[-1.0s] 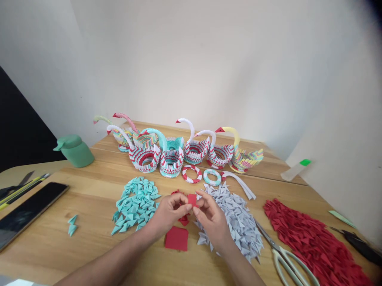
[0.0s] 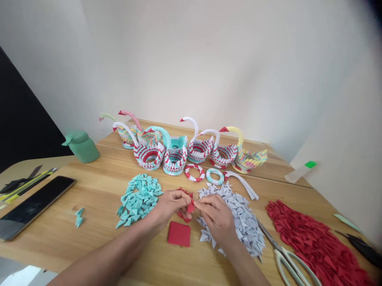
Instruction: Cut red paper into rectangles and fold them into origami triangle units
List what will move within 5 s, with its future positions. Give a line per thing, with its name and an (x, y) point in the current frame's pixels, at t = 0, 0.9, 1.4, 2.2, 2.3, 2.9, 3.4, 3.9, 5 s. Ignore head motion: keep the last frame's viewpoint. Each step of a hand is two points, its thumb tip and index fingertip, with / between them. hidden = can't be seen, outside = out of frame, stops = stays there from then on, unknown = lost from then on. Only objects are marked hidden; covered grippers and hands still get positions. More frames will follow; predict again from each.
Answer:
small folded red paper piece: (191, 207) (193, 206) (193, 208) (200, 203) (198, 198) (196, 196) (198, 201) hidden (196, 201)
left hand: (194, 198)/(192, 206) (196, 199)/(192, 206) (196, 200)/(193, 208) (196, 205)/(193, 210) (195, 200)/(192, 206) (195, 200)/(192, 207) (198, 206)/(195, 213) (199, 214)/(195, 222) (193, 193)/(195, 207)
right hand: (203, 206)/(191, 203) (199, 202)/(195, 201) (197, 204)/(195, 208) (208, 196)/(203, 202) (207, 196)/(201, 200) (201, 198)/(200, 202) (201, 200)/(200, 203) (198, 202)/(203, 213) (204, 203)/(200, 202)

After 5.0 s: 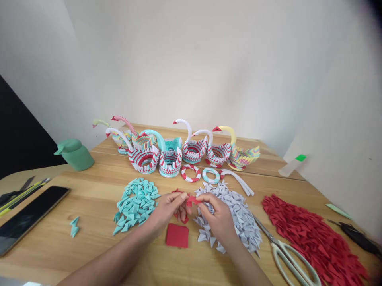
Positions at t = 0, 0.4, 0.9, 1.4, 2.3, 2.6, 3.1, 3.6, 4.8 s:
small folded red paper piece: (192, 201) (192, 200) (192, 205) (192, 206) (188, 205) (186, 209) (189, 204) (189, 203) (194, 207)
left hand: (187, 193)/(191, 207) (191, 200)/(188, 208) (191, 200)/(190, 209) (192, 200)/(189, 209) (189, 198)/(186, 209) (190, 200)/(186, 210) (191, 204)/(188, 213) (190, 206)/(189, 212) (194, 211)/(193, 218)
right hand: (200, 203)/(196, 202) (200, 197)/(194, 196) (198, 198)/(194, 208) (194, 203)/(193, 209) (198, 202)/(195, 202) (195, 207)/(189, 207) (195, 205)/(191, 209) (194, 204)/(194, 203) (197, 202)/(200, 211)

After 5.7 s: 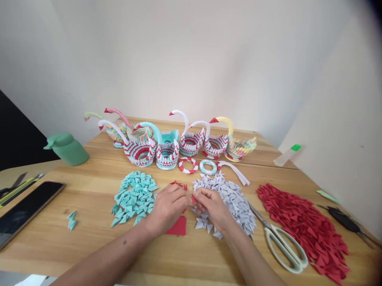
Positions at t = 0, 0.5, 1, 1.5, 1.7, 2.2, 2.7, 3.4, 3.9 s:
small folded red paper piece: (193, 199) (193, 196) (192, 192) (191, 194) (190, 193) (189, 191) (184, 188) (186, 194) (189, 195)
left hand: (189, 199)/(190, 205) (191, 197)/(188, 201) (191, 195)/(186, 200) (193, 198)/(187, 202) (191, 196)/(186, 200) (191, 193)/(186, 200) (186, 189)/(185, 197) (183, 199)/(185, 202) (186, 196)/(188, 196)
right hand: (192, 191)/(199, 205) (193, 193)/(198, 206) (191, 195)/(196, 203) (194, 189)/(200, 202) (194, 190)/(194, 201) (193, 192)/(189, 195) (192, 199)/(183, 189) (191, 197)/(185, 191) (193, 196)/(190, 197)

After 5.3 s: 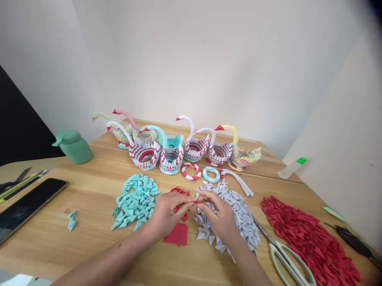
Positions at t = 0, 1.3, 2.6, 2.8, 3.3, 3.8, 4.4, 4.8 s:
left hand: (192, 203)/(196, 204) (193, 202)/(195, 206) (195, 201)/(195, 206) (194, 198)/(195, 206) (191, 196)/(194, 204) (194, 201)/(191, 202) (193, 196)/(190, 203) (193, 195)/(190, 202)
right hand: (199, 202)/(196, 193) (200, 201)/(197, 203) (200, 199)/(194, 199) (200, 198)/(195, 198) (200, 198)/(195, 200) (199, 199)/(191, 198) (198, 201)/(194, 194) (197, 201)/(194, 194)

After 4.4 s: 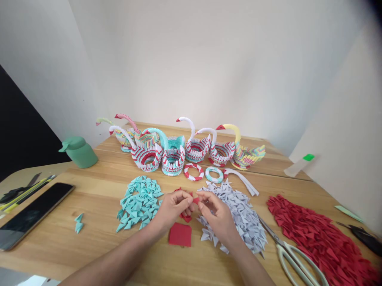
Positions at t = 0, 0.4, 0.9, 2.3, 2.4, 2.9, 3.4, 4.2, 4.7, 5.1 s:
left hand: (195, 197)/(193, 204) (194, 196)/(193, 203) (194, 197)/(192, 199) (192, 202)/(193, 197) (193, 202)/(194, 196) (193, 199)/(190, 197) (192, 203)/(195, 204) (193, 204)/(197, 208) (192, 207)/(201, 200) (190, 201)/(191, 190)
right hand: (200, 202)/(196, 195) (199, 203)/(196, 196) (198, 204)/(192, 197) (196, 202)/(196, 200) (196, 203)/(195, 199) (198, 202)/(195, 198) (199, 202)/(195, 200) (198, 205)/(195, 200) (197, 204)/(196, 204) (199, 200)/(195, 197)

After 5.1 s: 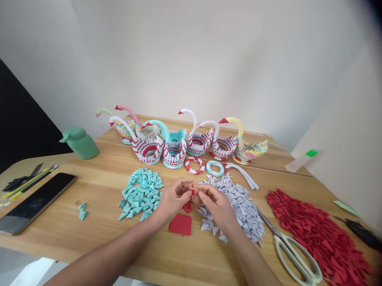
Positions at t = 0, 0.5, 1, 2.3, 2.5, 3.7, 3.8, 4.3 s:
left hand: (191, 193)/(193, 183) (192, 195)/(195, 184) (190, 192)/(196, 183) (193, 194)/(192, 202) (192, 194)/(191, 201) (199, 194)/(196, 198) (197, 193)/(195, 198) (196, 194)/(197, 192)

